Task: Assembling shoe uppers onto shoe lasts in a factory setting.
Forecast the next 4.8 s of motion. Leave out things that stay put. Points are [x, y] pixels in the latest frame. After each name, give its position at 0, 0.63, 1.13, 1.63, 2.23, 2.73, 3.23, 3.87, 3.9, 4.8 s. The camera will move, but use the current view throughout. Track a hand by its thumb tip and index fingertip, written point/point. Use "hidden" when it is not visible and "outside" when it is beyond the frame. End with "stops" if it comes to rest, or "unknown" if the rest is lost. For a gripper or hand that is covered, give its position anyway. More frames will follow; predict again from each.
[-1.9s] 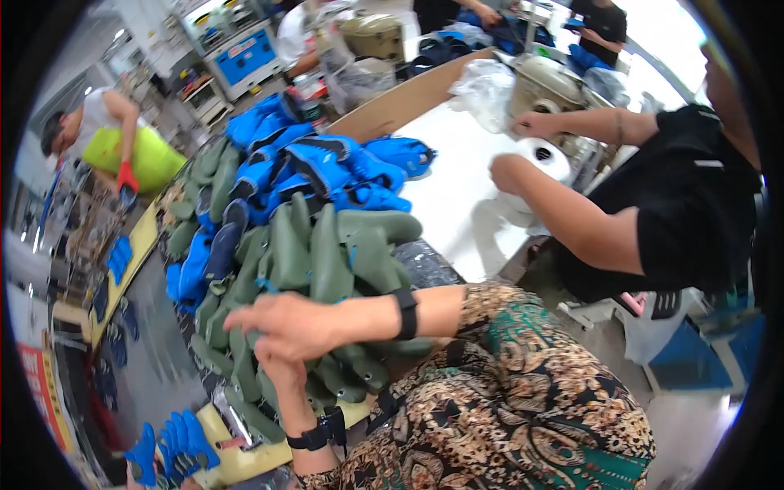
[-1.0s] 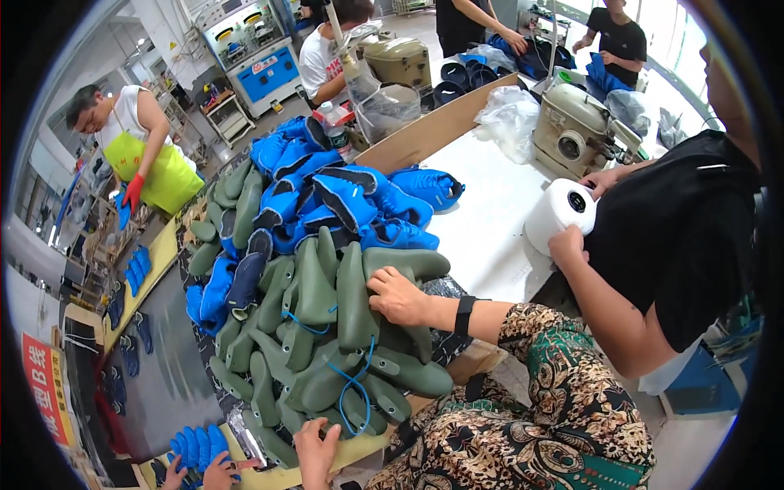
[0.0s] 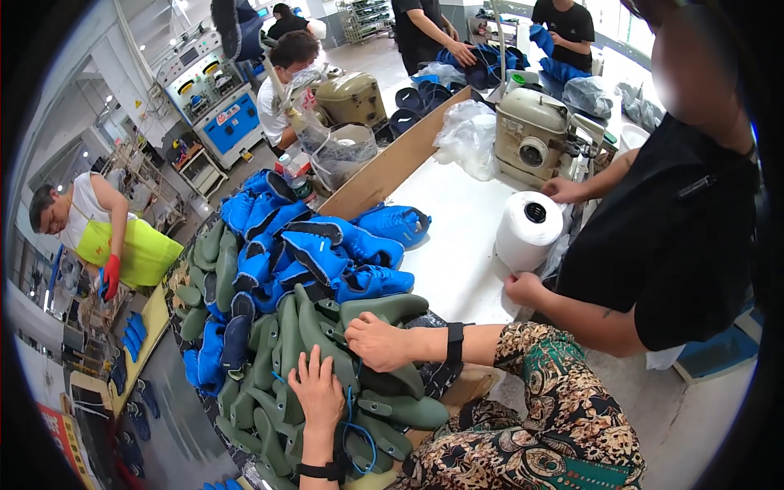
blue cord: [354, 435] [342, 422] [267, 371] [212, 357] [263, 350] [142, 308] [124, 369] [139, 454] [141, 459] [409, 446]
bunch of green shoe lasts: [337, 355] [342, 367] [320, 391] [314, 414] [315, 401] [274, 404] [328, 380] [342, 377] stops
left hand: [333, 378]/[329, 360] [344, 446]/[317, 435] [343, 458]/[318, 450] [246, 364]/[272, 364] [232, 344]/[245, 362] [84, 268]/[103, 293] unknown
right hand: [365, 359]/[360, 350] [317, 358]/[320, 360] [266, 352]/[275, 355] [181, 338]/[188, 332] [278, 376]/[273, 368] [219, 357]/[236, 356] [261, 342]/[281, 340] [256, 373]/[271, 380] [244, 356]/[263, 370] [426, 423]/[429, 408]

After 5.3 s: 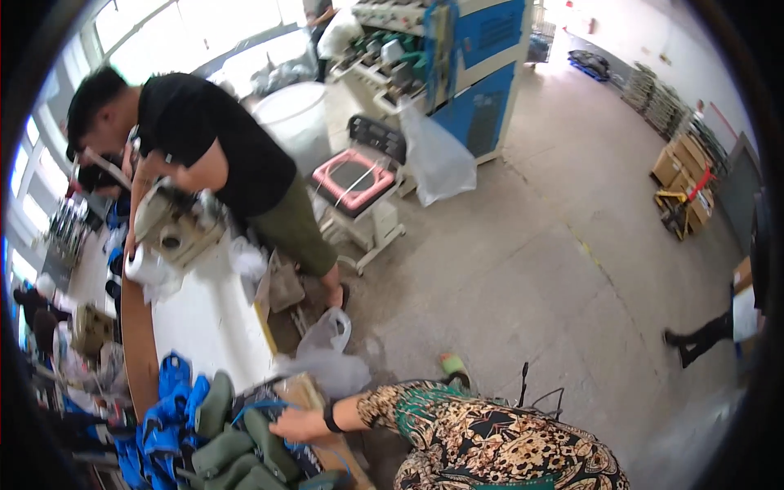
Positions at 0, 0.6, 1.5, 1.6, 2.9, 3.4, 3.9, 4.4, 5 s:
blue cord: [263, 408] [470, 303] [491, 131] [491, 117] [458, 26] [444, 50] hidden hidden hidden
left hand: outside [425, 288]/[414, 290] [470, 132]/[470, 137] [466, 112]/[466, 117] [405, 8]/[402, 8] [408, 97]/[408, 96] [454, 121]/[457, 125] [481, 221]/[479, 223] [460, 312]/[456, 312]
right hand: [290, 440]/[281, 430] [466, 309]/[464, 307] [502, 132]/[500, 134] [512, 123]/[508, 126] [470, 41]/[471, 48] [472, 79]/[465, 83] [468, 130]/[467, 135] [464, 190]/[459, 196] [443, 283]/[437, 290]

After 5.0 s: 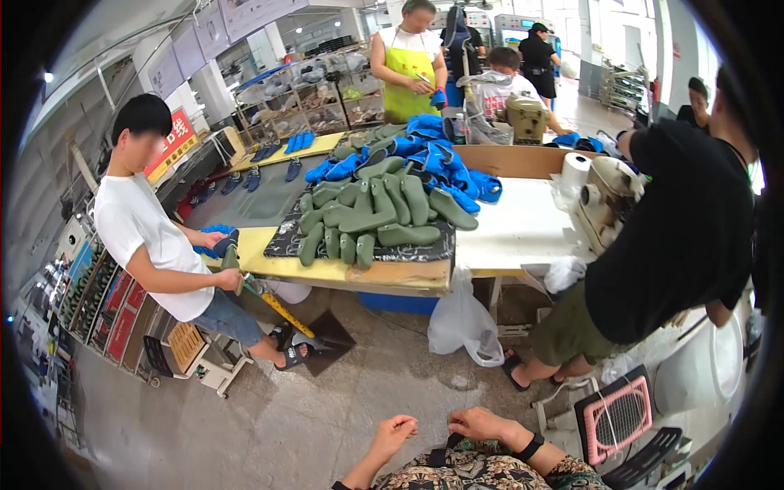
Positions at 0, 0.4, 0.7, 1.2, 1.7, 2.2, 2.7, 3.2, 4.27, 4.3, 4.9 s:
green shoe last: [368, 220] [368, 220] [368, 220] [366, 228] [360, 203] [365, 241] [352, 214] [384, 138] stops
green shoe last: [311, 243] [311, 243] [311, 243] [311, 243] [311, 243] [311, 243] [311, 243] [315, 251] [280, 221] stops
green shoe last: hidden [315, 213] [315, 213] [315, 213] [315, 213] [315, 213] [315, 213] [315, 213] [320, 209] [320, 209] [291, 238]
left hand: [414, 420]/[417, 421] [365, 371]/[370, 373] [333, 325]/[337, 329] [334, 289]/[336, 294] [349, 238]/[348, 235] [334, 249]/[341, 238] [305, 244]/[301, 239] [316, 268]/[306, 260] [309, 224]/[302, 219] [315, 224]/[309, 218] [286, 255]/[280, 252]
right hand: [449, 428]/[450, 423] [405, 344]/[406, 342] [370, 317]/[376, 318] [374, 235]/[367, 221] [356, 198]/[356, 191] [371, 210]/[373, 220] [362, 195]/[357, 204] [349, 144]/[347, 148] [364, 242]/[364, 245] [365, 242]/[366, 246] [358, 246]/[362, 247]

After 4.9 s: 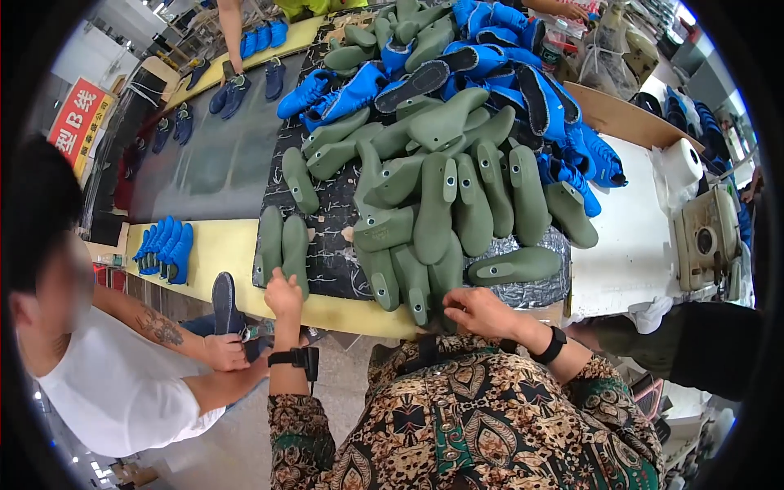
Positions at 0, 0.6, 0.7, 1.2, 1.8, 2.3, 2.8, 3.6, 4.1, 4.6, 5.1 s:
green shoe last: [383, 228] [389, 223] [389, 227] [386, 312] [391, 115] [349, 57] stops
green shoe last: [380, 276] [380, 276] [380, 276] [380, 276] [380, 259] [352, 257] [320, 254] stops
green shoe last: [368, 178] [368, 178] [368, 178] [368, 178] [368, 178] [368, 178] [368, 178] [365, 193] [360, 208] [351, 245] [349, 255]
green shoe last: [412, 283] [412, 283] [412, 283] [412, 283] [412, 283] [412, 283] [412, 283] [412, 283] [412, 283] [412, 283] [403, 263]
left hand: [295, 280]/[282, 274] [380, 232]/[368, 213] [381, 238]/[368, 221] [348, 314]/[335, 295] [411, 308]/[388, 274] [370, 303]/[359, 274] [388, 277]/[374, 256] [353, 190]/[338, 182] [369, 189]/[353, 183] [361, 250]/[344, 236] [430, 305]/[417, 268]
right hand: [448, 312]/[449, 304] [445, 319]/[449, 311] [449, 314]/[455, 308] [420, 276]/[416, 291] [402, 118]/[406, 126] [427, 266]/[424, 271] [437, 299]/[436, 291] [429, 292]/[431, 287] [433, 302]/[434, 293] [435, 292]/[437, 290] [454, 295]/[453, 270]

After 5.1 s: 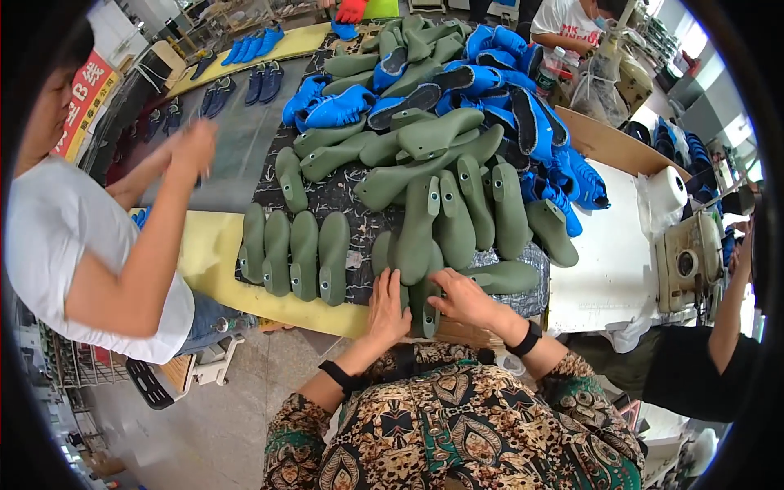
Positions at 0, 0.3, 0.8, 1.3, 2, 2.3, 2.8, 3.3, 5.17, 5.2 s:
green shoe last: [385, 267] [364, 259] [359, 255] stops
green shoe last: [418, 229] [418, 229] [392, 233] [404, 234] [394, 268] [384, 263] stops
green shoe last: [425, 292] [423, 274] [419, 275] [425, 273] [404, 276] stops
green shoe last: [453, 220] [453, 220] [453, 220] [453, 220] [453, 220] [453, 220] [453, 220] [435, 225] [325, 199] [326, 198]
left hand: [408, 312]/[398, 274] [369, 295]/[356, 263] [406, 244]/[381, 214] [415, 240]/[399, 191] [384, 327]/[386, 309] [428, 322]/[433, 298] [407, 311]/[412, 294] [422, 304]/[429, 285] [338, 215]/[327, 204] [349, 213]/[338, 201]
right hand: [432, 302]/[433, 278] [422, 339]/[417, 298] [402, 334]/[398, 299] [402, 325]/[397, 292] [436, 317]/[438, 303] [518, 295]/[517, 292] [491, 279]/[505, 271] [453, 262]/[471, 249] [454, 195]/[454, 179] [457, 189]/[457, 169]

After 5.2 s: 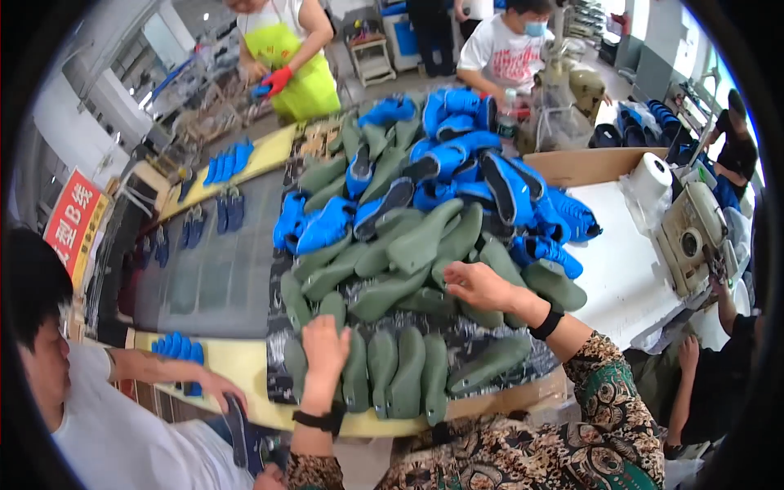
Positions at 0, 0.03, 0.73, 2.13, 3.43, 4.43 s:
green shoe last: [463, 294] [464, 293] [395, 250] [389, 292] [358, 354] [361, 354]
green shoe last: [502, 267] [502, 267] [502, 267] [502, 267] [499, 281] [442, 299]
left hand: [347, 335]/[334, 328] [356, 332]/[343, 323] [420, 390]/[404, 367] [382, 315]/[375, 290] [384, 391]/[366, 372] [388, 391]/[367, 375]
right hand: [447, 291]/[443, 275] [449, 284]/[443, 263] [411, 236]/[421, 245] [481, 365]/[482, 358] [482, 310]/[483, 302] [459, 312]/[455, 302]

